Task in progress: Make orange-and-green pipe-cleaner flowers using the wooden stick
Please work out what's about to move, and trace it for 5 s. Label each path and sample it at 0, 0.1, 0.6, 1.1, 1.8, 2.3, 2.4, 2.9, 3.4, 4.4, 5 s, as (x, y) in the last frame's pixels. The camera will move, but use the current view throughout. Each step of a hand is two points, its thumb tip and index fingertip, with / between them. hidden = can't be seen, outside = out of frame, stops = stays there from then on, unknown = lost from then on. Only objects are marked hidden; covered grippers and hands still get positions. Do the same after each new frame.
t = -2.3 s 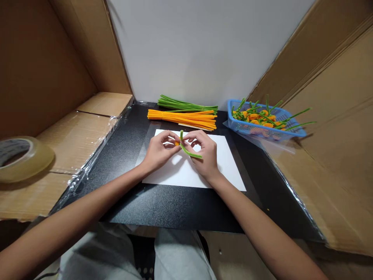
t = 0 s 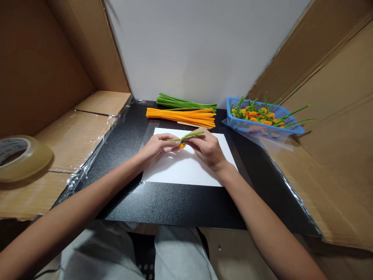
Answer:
left hand: (182, 144)/(179, 141) (182, 144)/(179, 140) (184, 142)/(179, 141) (180, 145)/(180, 146) (179, 142)/(180, 141) (179, 140)/(180, 138) (179, 140)/(178, 137) (180, 145)/(185, 142) (181, 149)/(185, 148) (179, 142)/(180, 141) (180, 139)/(178, 139)
right hand: (185, 142)/(179, 143) (185, 142)/(179, 144) (187, 140)/(180, 142) (183, 143)/(185, 148) (180, 141)/(181, 144) (182, 139)/(184, 137) (181, 138)/(183, 134) (184, 137)/(185, 133) (183, 140)/(181, 134) stops

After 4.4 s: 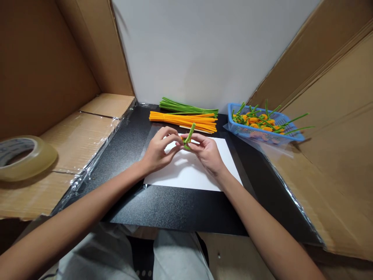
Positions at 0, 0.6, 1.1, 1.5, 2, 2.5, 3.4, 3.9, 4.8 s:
left hand: (182, 146)/(183, 145) (183, 143)/(181, 143) (183, 143)/(180, 144) (184, 145)/(180, 151) (187, 141)/(185, 140) (183, 140)/(180, 138) (180, 140)/(173, 139) (188, 144)/(177, 140) (186, 147)/(180, 142)
right hand: (185, 143)/(183, 136) (186, 142)/(183, 137) (185, 142)/(186, 142) (185, 145)/(182, 146) (186, 140)/(186, 141) (185, 142)/(184, 142) (178, 149)/(179, 142) (186, 142)/(184, 146) (186, 140)/(184, 144)

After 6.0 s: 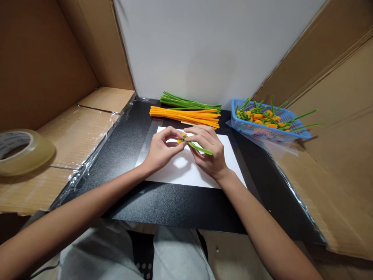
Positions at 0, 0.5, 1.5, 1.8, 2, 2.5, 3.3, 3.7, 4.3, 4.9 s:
left hand: (187, 144)/(181, 140) (189, 145)/(180, 142) (190, 147)/(181, 140) (188, 147)/(181, 134) (188, 147)/(180, 134) (185, 141)/(179, 133) (188, 140)/(186, 142) (189, 141)/(189, 142) (188, 139)/(188, 142) (190, 138)/(186, 139)

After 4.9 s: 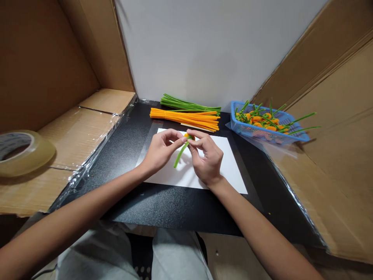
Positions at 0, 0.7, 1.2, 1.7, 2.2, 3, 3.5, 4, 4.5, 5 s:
orange pipe-cleaner flower with green stem: (185, 144) (187, 147) (188, 145) (188, 145) (188, 144) (188, 141) (188, 139) (185, 135) (187, 141) (186, 140)
left hand: (190, 140)/(186, 141) (185, 141)/(184, 143) (188, 139)/(185, 142) (190, 139)/(187, 148) (190, 141)/(186, 138) (189, 145)/(189, 139) (190, 147)/(186, 136) (185, 137)/(181, 133) stops
right hand: (190, 144)/(188, 146) (190, 146)/(186, 147) (192, 145)/(188, 148) (192, 147)/(186, 150) (190, 141)/(191, 144) (190, 140)/(191, 145) (190, 137)/(190, 142) (192, 135)/(187, 140) (183, 141)/(183, 144) (185, 143)/(186, 145)

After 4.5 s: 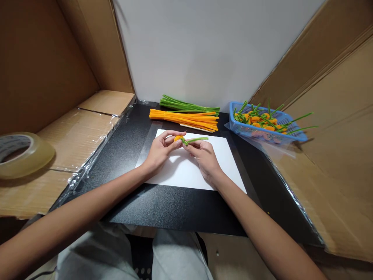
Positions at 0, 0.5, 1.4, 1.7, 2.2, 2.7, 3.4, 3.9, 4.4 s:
left hand: (184, 141)/(182, 136) (185, 142)/(181, 136) (185, 142)/(178, 137) (186, 142)/(178, 138) (185, 139)/(177, 139) (188, 148)/(184, 142) (183, 147)/(185, 142) stops
right hand: (182, 142)/(183, 145) (184, 144)/(185, 146) (183, 142)/(185, 140) (184, 141)/(186, 143) (183, 143)/(186, 142) (188, 143)/(188, 149) (186, 143)/(186, 150) (183, 145)/(185, 149) (185, 146)/(184, 154)

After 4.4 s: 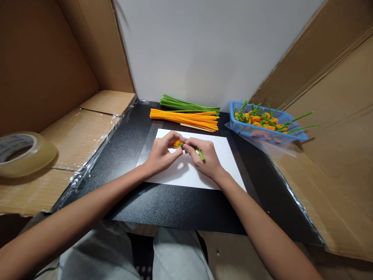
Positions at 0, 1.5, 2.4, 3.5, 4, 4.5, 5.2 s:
orange pipe-cleaner flower with green stem: (185, 146) (185, 143) (186, 140) (185, 134) (185, 139) (185, 143) (178, 145)
left hand: (184, 148)/(184, 143) (184, 146)/(188, 139) (184, 141)/(189, 135) (185, 139)/(189, 135) unknown
right hand: (185, 145)/(184, 153) (186, 142)/(184, 149) (185, 142)/(184, 142) (185, 141)/(187, 139) unknown

